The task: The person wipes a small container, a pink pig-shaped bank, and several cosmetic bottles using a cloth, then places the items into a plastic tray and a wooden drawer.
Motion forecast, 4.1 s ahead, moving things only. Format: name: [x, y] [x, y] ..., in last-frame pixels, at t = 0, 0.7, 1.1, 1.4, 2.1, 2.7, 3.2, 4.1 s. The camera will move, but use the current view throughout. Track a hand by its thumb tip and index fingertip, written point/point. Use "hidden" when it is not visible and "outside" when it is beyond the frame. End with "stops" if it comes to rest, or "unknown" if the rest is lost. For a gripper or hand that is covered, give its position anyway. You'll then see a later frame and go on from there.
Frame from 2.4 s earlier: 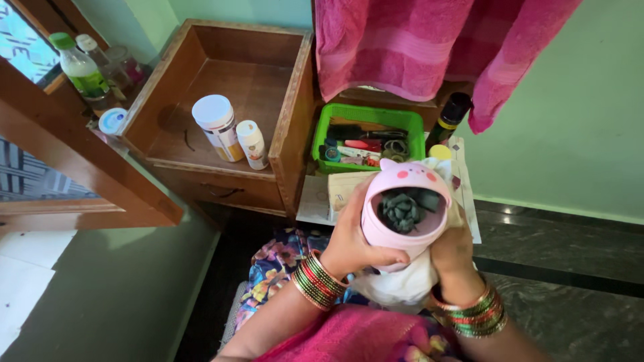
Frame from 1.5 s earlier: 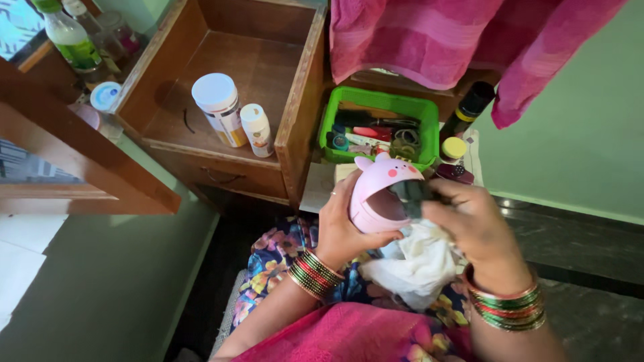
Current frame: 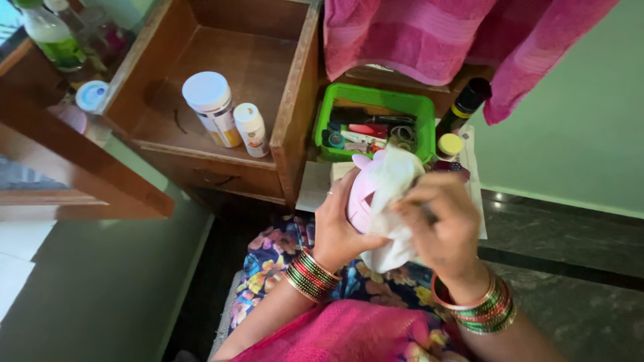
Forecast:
pink pig-shaped container: [366, 196] [374, 189] [375, 189] [379, 192] [378, 194] [393, 190] [390, 185] [371, 202]
white cloth: [394, 206] [381, 226] [379, 247] [399, 236] [457, 198] [412, 263] [406, 268] [454, 245]
left hand: [399, 237]/[359, 169] [387, 220]/[354, 168] [381, 217]/[357, 172] [390, 222]/[354, 169] [396, 227]/[349, 168] [394, 278]/[360, 155] [405, 239]/[352, 156] [366, 187]/[350, 140]
right hand: [392, 205]/[404, 199] [359, 224]/[383, 203] [356, 224]/[385, 185] [395, 208]/[389, 188] [486, 191]/[478, 165] [368, 230]/[415, 169] [373, 220]/[417, 179] [468, 195]/[500, 185]

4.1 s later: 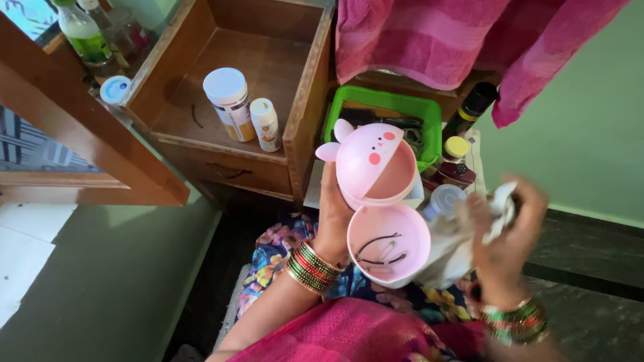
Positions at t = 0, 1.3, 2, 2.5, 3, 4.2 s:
pink pig-shaped container: [380, 199] [384, 207] [391, 214] [392, 215] [390, 221] [385, 206]
white cloth: [461, 241] [446, 210] stops
black hairpin: [383, 262] [369, 238] hidden hidden [373, 265] hidden
left hand: [376, 184]/[360, 141] [388, 197]/[380, 155] [394, 200]/[391, 174] [405, 218]/[393, 180] [395, 209]/[392, 172] [403, 214]/[388, 176]
right hand: [474, 196]/[505, 186] [394, 277]/[388, 237] [382, 265]/[373, 252] [375, 264]/[372, 257] [410, 225]/[408, 213] [379, 251]/[384, 246]

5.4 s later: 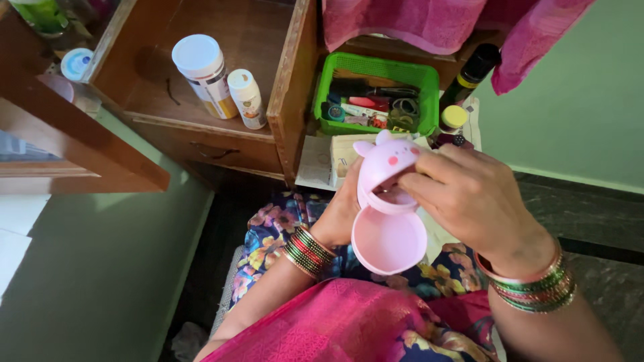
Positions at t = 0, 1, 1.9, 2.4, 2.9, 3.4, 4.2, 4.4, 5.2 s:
pink pig-shaped container: [387, 201] [368, 177] [371, 174] [375, 178] [376, 181] [360, 173] [371, 175] [369, 172] [364, 174]
white cloth: [435, 237] [404, 191] [388, 218] [386, 221] [414, 218] [436, 265] [410, 258] [403, 256] [429, 256]
left hand: [405, 214]/[389, 149] [389, 191]/[361, 141] [376, 181]/[336, 140] [382, 183]/[347, 140] [382, 185]/[347, 142] [375, 182]/[334, 137] [350, 208]/[367, 129] [355, 188]/[361, 137] [368, 208]/[332, 123]
right hand: [413, 188]/[404, 178] [419, 234]/[411, 218] [375, 255]/[369, 233] [366, 264]/[368, 242] [397, 255]/[396, 235] [441, 298]/[421, 257] [386, 246]/[405, 177] [379, 245]/[405, 176] [425, 248]/[421, 238]

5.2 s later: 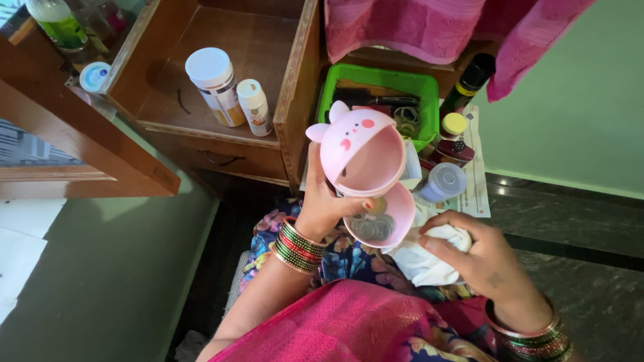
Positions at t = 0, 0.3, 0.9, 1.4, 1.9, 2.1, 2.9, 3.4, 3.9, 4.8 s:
pink pig-shaped container: [366, 173] [372, 172] [376, 177] [369, 178] [376, 165] [364, 158] [349, 158] [357, 166] [372, 163] [324, 155]
white cloth: [431, 251] [445, 235] [455, 235] [428, 254] [425, 234] [420, 235] [409, 245] [430, 245] [476, 231] [412, 237]
black hairpin: hidden hidden hidden hidden [372, 169] [358, 146] [335, 134] [342, 141] [329, 138] [307, 132]
black hairpin: hidden hidden hidden hidden hidden [351, 145] [330, 132] [340, 131] [326, 128] [302, 123]
left hand: [370, 204]/[335, 125] [379, 206]/[341, 126] [382, 215]/[346, 137] [382, 213]/[337, 132] [387, 216]/[349, 135] [372, 185]/[348, 128] [333, 162]/[337, 122] [359, 187]/[335, 118] [381, 206]/[344, 121] [319, 172]/[304, 114]
right hand: [427, 245]/[423, 236] [456, 233]/[464, 208] [478, 220]/[484, 195] [404, 266]/[423, 222] [429, 216]/[448, 205] [425, 221]/[435, 197] [395, 244]/[400, 208] [443, 232]/[438, 224] [501, 209]/[514, 196] [419, 219]/[437, 211]

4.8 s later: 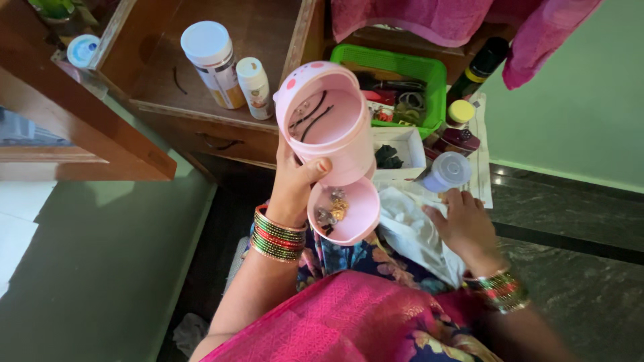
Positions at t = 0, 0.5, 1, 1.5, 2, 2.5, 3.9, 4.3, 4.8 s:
pink pig-shaped container: [332, 146] [343, 158] [343, 145] [357, 131] [364, 136] [386, 147] [369, 127] [369, 122] [367, 129]
white cloth: [415, 231] [413, 208] stops
black hairpin: [315, 121] [333, 133] [334, 126] [348, 115] [357, 116] [378, 129] [357, 113] stops
black hairpin: [310, 111] [331, 123] [334, 116] [348, 107] [356, 109] hidden [360, 105] [359, 103] hidden
small gold ornament: hidden hidden hidden hidden [427, 91] [385, 196] hidden hidden hidden
left hand: [328, 164]/[311, 100] [344, 172]/[330, 110] [341, 152]/[332, 109] [354, 140]/[345, 102] [365, 146]/[351, 103] [388, 169]/[366, 109] [358, 140]/[360, 102] [362, 139]/[357, 99] [366, 145]/[350, 90]
right hand: [423, 214]/[442, 205] [445, 192]/[459, 181] [435, 127]/[434, 122] [411, 135]/[414, 136] [437, 92]/[435, 81] [407, 192]/[392, 180] [396, 181]/[401, 168] [367, 174]/[399, 123] [366, 214]/[393, 190]

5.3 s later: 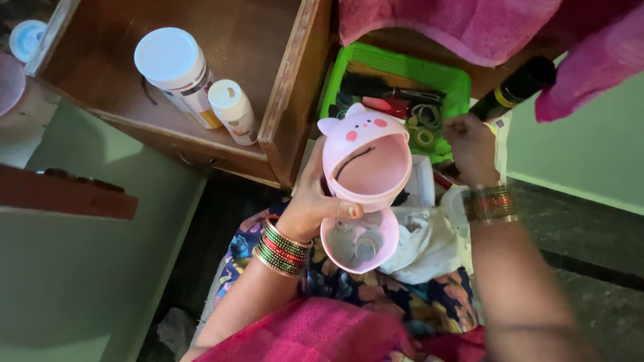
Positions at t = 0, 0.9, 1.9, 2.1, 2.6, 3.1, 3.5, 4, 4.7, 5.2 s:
pink pig-shaped container: [365, 181] [363, 158] [399, 214] [400, 208] [375, 197] [384, 213] [380, 232] [396, 254] [387, 255] [392, 257]
black hairpin: [351, 158] [353, 138] [386, 183] [388, 178] [362, 183] [369, 198] [364, 202] hidden hidden hidden
black hairpin: hidden hidden hidden hidden [368, 173] [375, 187] hidden hidden hidden hidden
left hand: [359, 214]/[351, 130] [359, 185]/[351, 119] [393, 256]/[383, 146] [395, 249]/[390, 143] [358, 241]/[366, 150] [357, 247]/[375, 157] [359, 255]/[360, 152] [385, 286]/[392, 177] [371, 283]/[384, 185] [380, 281]/[389, 192]
right hand: [445, 130]/[446, 125] [418, 128]/[420, 119] [379, 302]/[440, 284] [379, 293]/[437, 274] [403, 228]/[420, 214] [373, 290]/[432, 215] [392, 326]/[413, 316] [427, 301]/[399, 268] [400, 282]/[377, 253] [407, 275]/[399, 260]

